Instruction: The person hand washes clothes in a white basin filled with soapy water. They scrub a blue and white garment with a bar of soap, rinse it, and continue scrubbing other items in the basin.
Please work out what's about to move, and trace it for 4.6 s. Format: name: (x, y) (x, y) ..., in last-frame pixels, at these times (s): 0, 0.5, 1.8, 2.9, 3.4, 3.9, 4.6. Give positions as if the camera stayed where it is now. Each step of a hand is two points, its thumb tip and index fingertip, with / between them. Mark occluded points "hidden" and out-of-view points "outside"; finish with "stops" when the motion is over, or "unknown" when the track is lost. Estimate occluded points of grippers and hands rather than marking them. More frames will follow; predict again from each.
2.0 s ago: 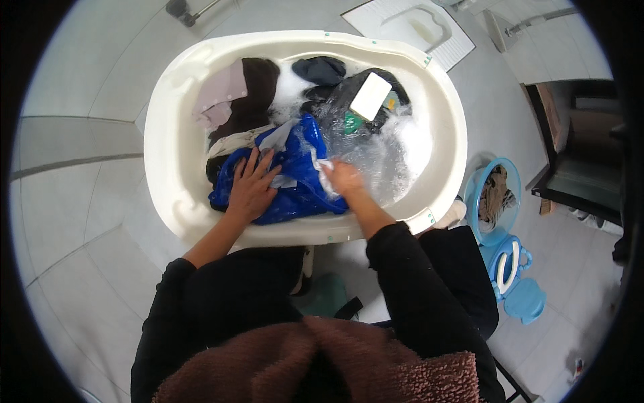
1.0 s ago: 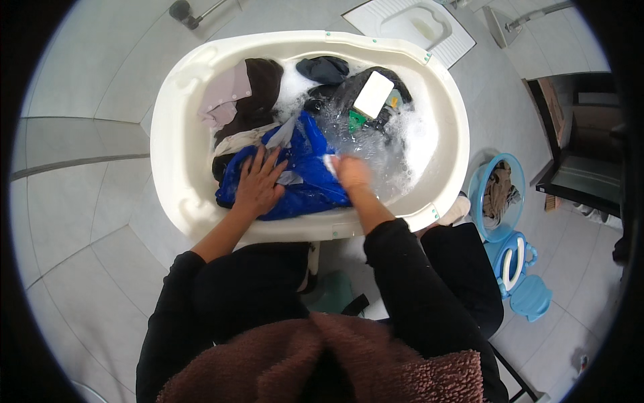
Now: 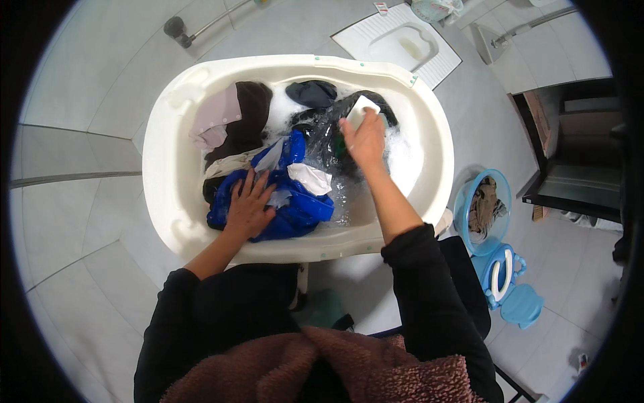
blue and white Spider-Man jacket: (280, 193) (278, 194) (274, 189) (237, 170) (252, 131) (310, 174) (318, 173)
white plastic soap dish: (362, 111) (363, 117) (414, 264) hidden hidden hidden hidden
dark gray garment with green patch: (337, 136) (337, 136) (337, 136) (345, 152) (325, 197) (360, 197) (360, 197)
left hand: (271, 210)/(273, 186) (270, 210)/(272, 186) (261, 206)/(257, 179) (196, 157)/(198, 137) (161, 116)/(178, 66) (302, 209)/(324, 192) (289, 175)/(300, 153)
right hand: (343, 122)/(366, 110) (355, 114)/(382, 106) (411, 274)/(423, 269) (339, 177)/(329, 157) (301, 214)/(301, 190) (373, 165)/(372, 164) (390, 158)/(404, 151)

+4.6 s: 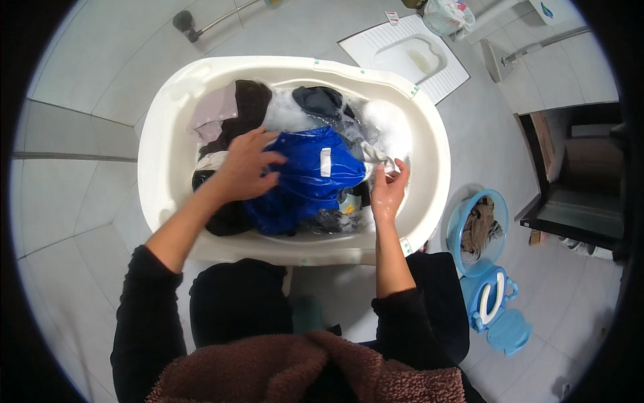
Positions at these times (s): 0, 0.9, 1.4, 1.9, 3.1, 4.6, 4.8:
blue and white Spider-Man jacket: (305, 176) (288, 173) (300, 174) (288, 170) (298, 176) (290, 173) (290, 175)
left hand: (274, 176)/(287, 154) (308, 203)/(306, 166) (308, 207)/(306, 168) (300, 206)/(297, 167) (304, 204)/(298, 166) (294, 206)/(292, 172) (295, 207)/(291, 174)
right hand: (381, 168)/(398, 162) (307, 180)/(318, 179) (372, 155)/(385, 145) (277, 183)/(290, 171) (362, 160)/(371, 159) (292, 183)/(302, 180) (314, 161)/(324, 162)

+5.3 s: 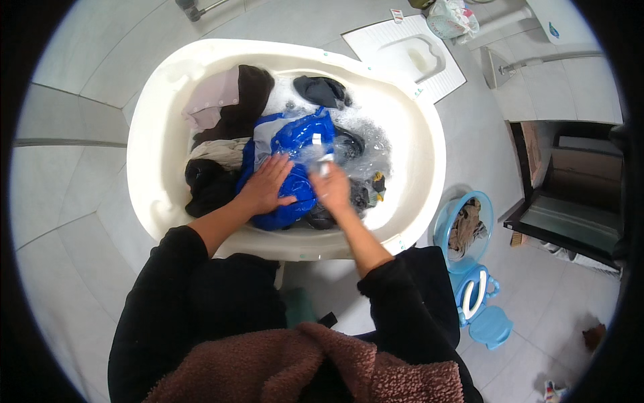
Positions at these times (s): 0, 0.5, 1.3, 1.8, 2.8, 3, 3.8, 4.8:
blue and white Spider-Man jacket: (290, 166) (294, 167) (288, 166) (300, 170) (304, 133) (313, 101) (239, 167) (234, 174)
left hand: (292, 197)/(290, 164) (292, 199)/(291, 164) (293, 197)/(292, 162) (293, 197)/(295, 159) (278, 23)/(315, 35) outside (193, 178)/(187, 168) (195, 227)/(203, 228)
right hand: (312, 171)/(318, 170) (333, 151)/(347, 157) (305, 150)/(319, 148) (398, 134)/(387, 136) (298, 175)/(320, 158) (308, 159)/(322, 148) (265, 226)/(256, 211) (319, 161)/(328, 149)

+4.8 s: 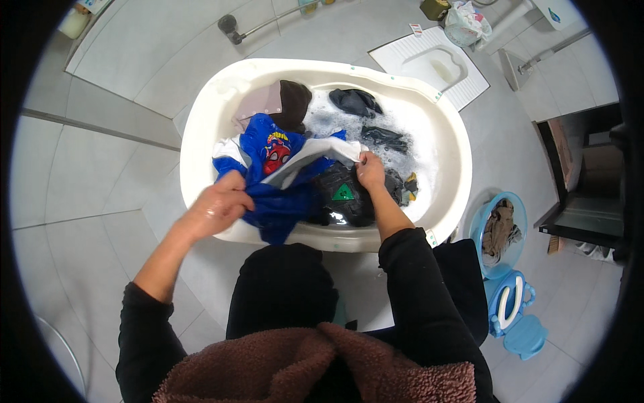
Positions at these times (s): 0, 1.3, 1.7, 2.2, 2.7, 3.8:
blue and white Spider-Man jacket: (277, 171) (254, 178) (281, 176) (279, 173) (276, 180) (270, 176)
left hand: (240, 207)/(247, 207) (203, 211)/(210, 207) (262, 208)/(265, 203) (324, 166)/(333, 164) (298, 147)/(299, 146) (257, 242)/(265, 230)
right hand: (355, 166)/(362, 156) (431, 171)/(436, 164) (412, 188)/(413, 188) (401, 194)/(409, 195) (416, 146)/(419, 147) (415, 191)/(412, 190)

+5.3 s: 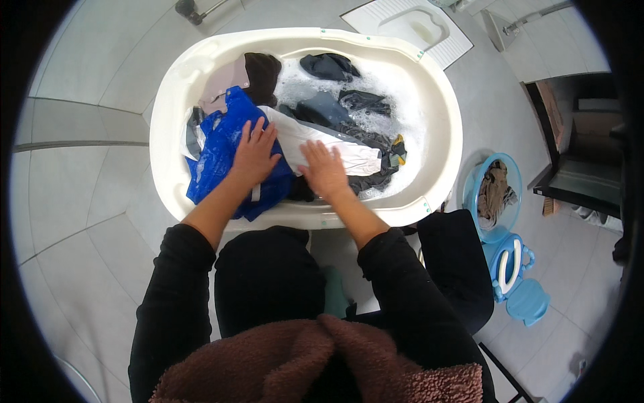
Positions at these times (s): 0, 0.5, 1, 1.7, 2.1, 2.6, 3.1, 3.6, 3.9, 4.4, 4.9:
blue and white Spider-Man jacket: (247, 156) (251, 156) (292, 171) (295, 171) (269, 163) (252, 157) stops
white plastic soap dish: (421, 261) (421, 261) (421, 261) (424, 253) (453, 266) (417, 259) stops
white bar of soap: hidden hidden hidden hidden hidden hidden hidden hidden (396, 117) (300, 136) (346, 143)
left hand: (279, 154)/(276, 130) (263, 153)/(261, 138) (332, 136)/(327, 115) (318, 151)/(314, 131) (274, 149)/(270, 132) (266, 154)/(270, 131) (265, 150)/(270, 130) (266, 150)/(271, 130) (266, 150)/(271, 131) (265, 149)/(271, 129) (264, 148)/(270, 124)
right hand: (299, 167)/(303, 145) (446, 155)/(449, 144) (433, 253)/(440, 249) (410, 259)/(425, 255) (448, 257)/(447, 253) (422, 179)/(420, 168) (380, 98)/(396, 99) (383, 99)/(385, 103) (396, 102)/(391, 102) (299, 141)/(302, 122) (334, 149)/(339, 133)

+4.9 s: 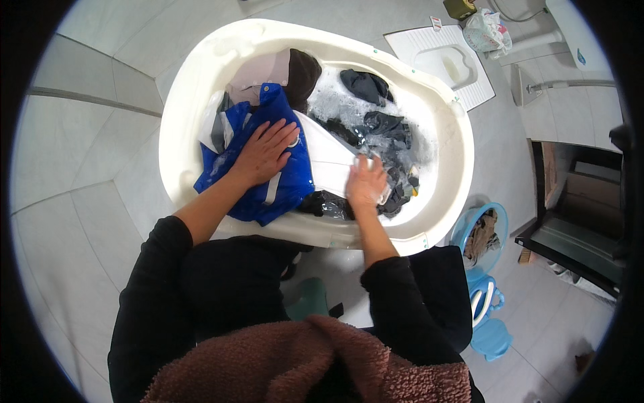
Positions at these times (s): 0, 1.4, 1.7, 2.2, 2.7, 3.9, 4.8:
blue and white Spider-Man jacket: (267, 161) (270, 157) (262, 153) (258, 155) (255, 158) stops
white bar of soap: (363, 165) (374, 176) (320, 170) (356, 171) (369, 171) (365, 198) (290, 159)
left hand: (286, 153)/(298, 130) (281, 150)/(288, 120) (306, 192)/(311, 151) (299, 177)/(299, 170) (293, 171)/(285, 169) (290, 169)/(285, 157) (282, 152)/(279, 146)
right hand: (350, 168)/(358, 154) (366, 178)/(372, 167) (314, 182)/(313, 166) (350, 169)/(359, 159) (365, 168)/(373, 158) (351, 187)/(355, 179) (285, 169)/(289, 151)

